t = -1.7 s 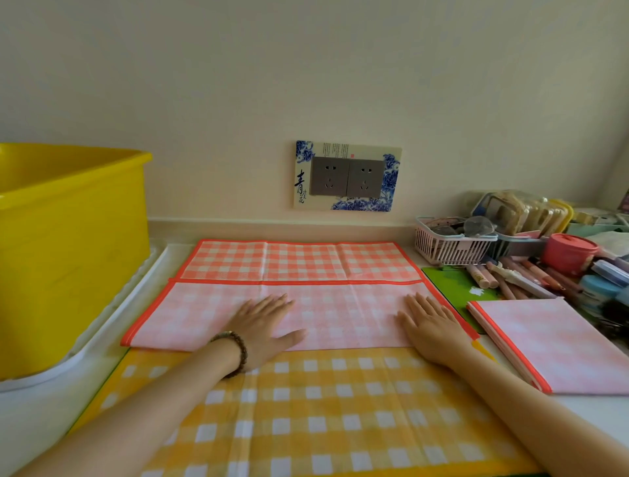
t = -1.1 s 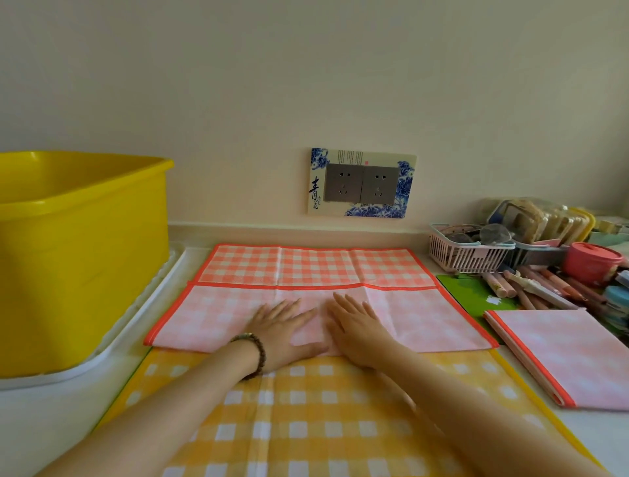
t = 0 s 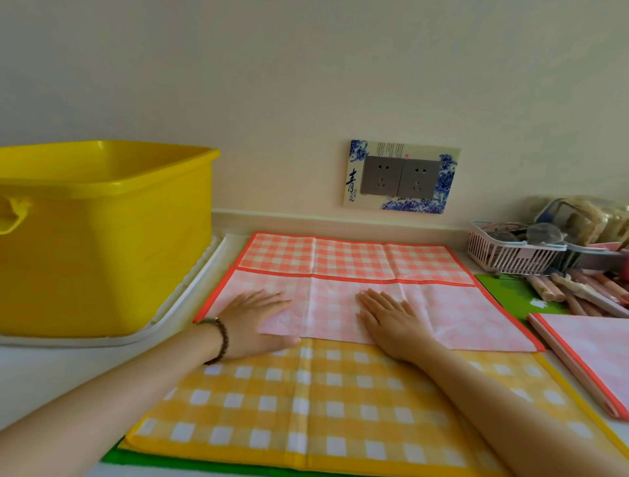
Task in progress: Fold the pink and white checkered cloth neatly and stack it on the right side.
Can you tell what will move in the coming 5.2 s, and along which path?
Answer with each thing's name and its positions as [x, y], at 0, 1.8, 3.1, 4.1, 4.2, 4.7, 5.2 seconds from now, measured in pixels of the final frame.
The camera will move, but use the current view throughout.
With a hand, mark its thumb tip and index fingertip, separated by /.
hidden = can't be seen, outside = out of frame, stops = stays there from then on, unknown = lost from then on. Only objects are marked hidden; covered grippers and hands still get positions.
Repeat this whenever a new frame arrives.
pink and white checkered cloth: [356, 293] [378, 334] [368, 315] [360, 311] stops
left hand: [300, 342]/[297, 297] [313, 306]/[293, 300] [350, 314]/[346, 298] [355, 324]/[342, 293] [355, 325]/[342, 293] [356, 326]/[342, 294] [356, 327]/[346, 296]
right hand: [361, 308]/[358, 289] [450, 322]/[455, 329] [404, 291]/[406, 293] [382, 309]/[385, 289] [408, 311]/[412, 291] [451, 313]/[461, 298] [366, 323]/[366, 296]

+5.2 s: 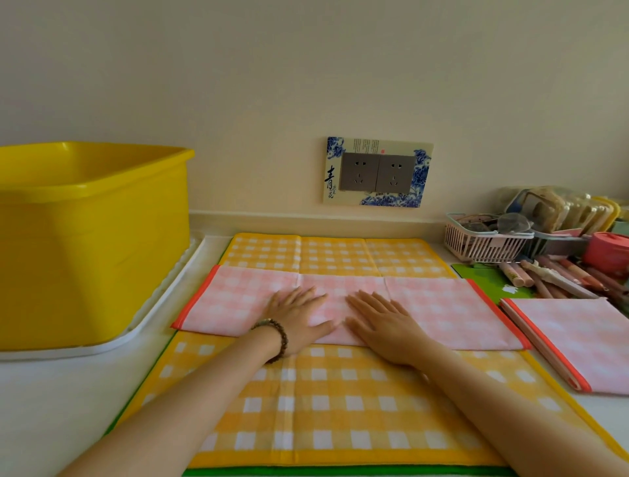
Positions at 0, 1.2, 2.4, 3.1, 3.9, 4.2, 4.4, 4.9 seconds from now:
pink and white checkered cloth: [344, 307] [345, 306] [365, 333] [368, 337] [368, 332] [379, 292] [369, 294] [364, 294]
left hand: [338, 321]/[328, 292] [332, 295]/[317, 270] [337, 323]/[322, 299] [329, 416]/[335, 337] [323, 352]/[328, 337] [321, 337]/[321, 327] [329, 325]/[317, 317] [327, 326]/[342, 298]
right hand: [347, 317]/[347, 291] [392, 345]/[375, 336] [384, 292]/[382, 278] [450, 362]/[414, 340] [434, 364]/[404, 351] [413, 314]/[410, 319] [406, 307]/[407, 310] [395, 308]/[405, 313]

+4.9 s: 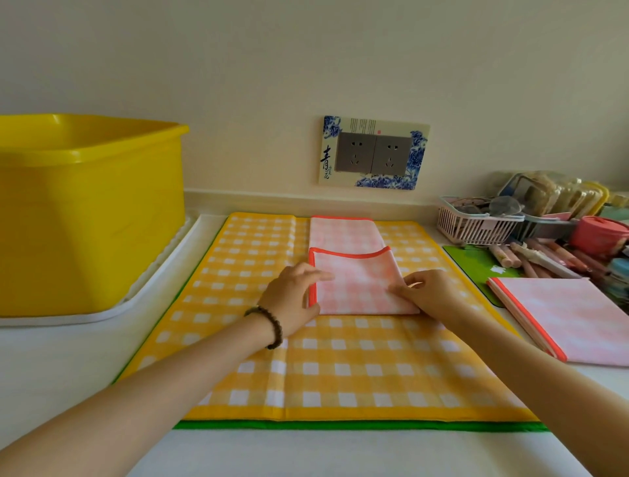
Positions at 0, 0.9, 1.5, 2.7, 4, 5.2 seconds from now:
pink and white checkered cloth: [356, 270] [354, 271] [356, 270] [359, 327] [354, 270] [349, 286]
left hand: [319, 300]/[335, 274] [339, 327]/[350, 306] [345, 329]/[351, 302] [295, 340]/[333, 336] [315, 302]/[302, 303] [329, 280]/[326, 263]
right hand: [386, 284]/[395, 289] [383, 329]/[358, 304] [417, 326]/[401, 292] [430, 374]/[398, 339] [393, 292]/[402, 300] [339, 278]/[340, 261]

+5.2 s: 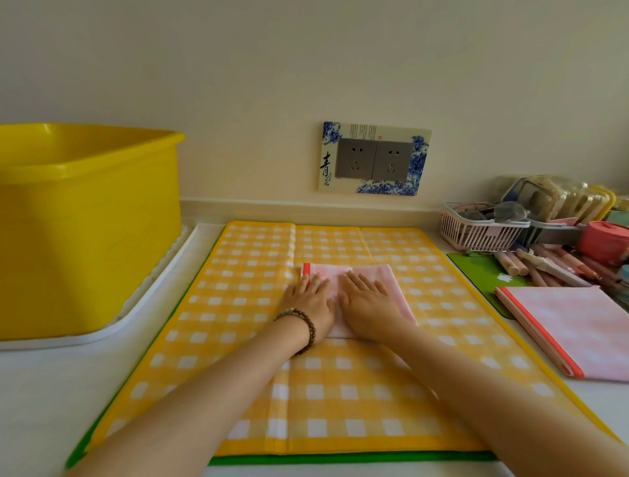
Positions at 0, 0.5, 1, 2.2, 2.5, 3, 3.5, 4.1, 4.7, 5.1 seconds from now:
pink and white checkered cloth: [352, 298] [349, 302] [351, 304] [353, 299] [354, 299] [370, 290] [505, 273] [590, 316] [577, 325] [578, 327]
left hand: [331, 293]/[328, 274] [331, 275]/[326, 257] [328, 278]/[325, 259] [327, 291]/[302, 265] [329, 293]/[304, 266] [333, 286]/[312, 268] [450, 263]/[453, 273] [544, 308]/[539, 309] [540, 315]/[530, 316] [541, 307]/[515, 308]
right hand: [341, 290]/[343, 272] [369, 293]/[374, 273] [335, 275]/[332, 259] [405, 276]/[402, 278] [400, 289]/[397, 290] [411, 281]/[404, 267] [570, 260]/[554, 246] outside outside outside/[626, 307]

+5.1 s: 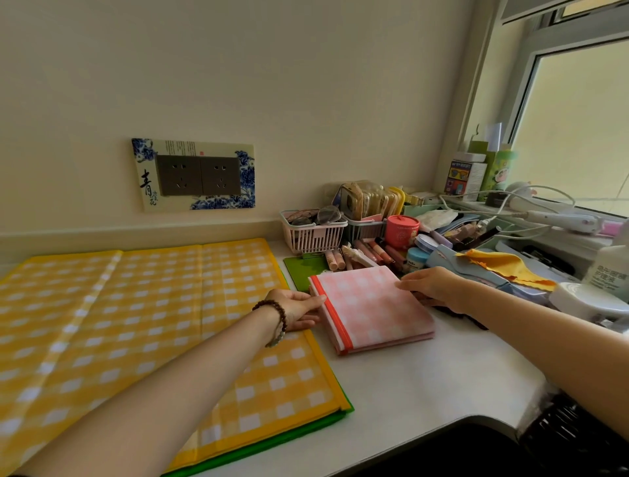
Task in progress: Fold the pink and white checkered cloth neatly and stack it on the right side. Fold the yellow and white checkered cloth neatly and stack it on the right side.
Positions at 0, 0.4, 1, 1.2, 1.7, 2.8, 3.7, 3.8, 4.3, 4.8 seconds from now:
yellow and white checkered cloth: [157, 325] [157, 325] [157, 325] [157, 325] [150, 331] [176, 302] stops
left hand: [327, 297]/[316, 301] [241, 292]/[234, 282] outside/[65, 403] outside/[47, 424] outside [93, 329]/[110, 303] [111, 329]/[123, 306] [111, 329]/[122, 305] [108, 330]/[118, 305] [110, 348]/[121, 305]
right hand: [394, 285]/[400, 283] [302, 279]/[305, 260] [90, 438]/[100, 389] outside/[70, 425] [72, 474]/[70, 461] [187, 289]/[191, 287] [134, 309]/[134, 295] [130, 313]/[131, 297] [189, 307]/[200, 286] [208, 301]/[218, 278]

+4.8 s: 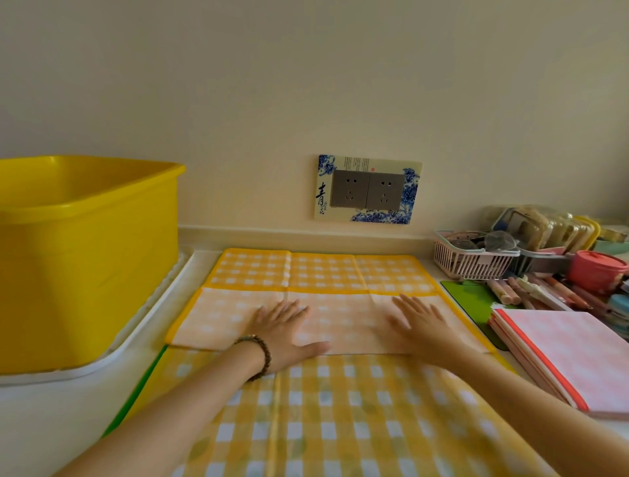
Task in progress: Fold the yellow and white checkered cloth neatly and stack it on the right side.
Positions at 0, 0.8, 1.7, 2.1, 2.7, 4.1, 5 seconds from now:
yellow and white checkered cloth: [326, 300] [329, 303] [328, 301] [329, 306] [347, 352] [337, 324] [332, 321]
left hand: [332, 346]/[311, 303] [263, 349]/[266, 311] [286, 342]/[286, 339] [283, 329]/[279, 346] [286, 343]/[287, 345] [318, 324]/[312, 306] [329, 341]/[310, 304]
right hand: [390, 315]/[392, 293] [337, 330]/[332, 307] [337, 332]/[327, 314] [376, 342]/[363, 330] [414, 360]/[427, 374] [372, 293]/[372, 295] [343, 314]/[343, 299]

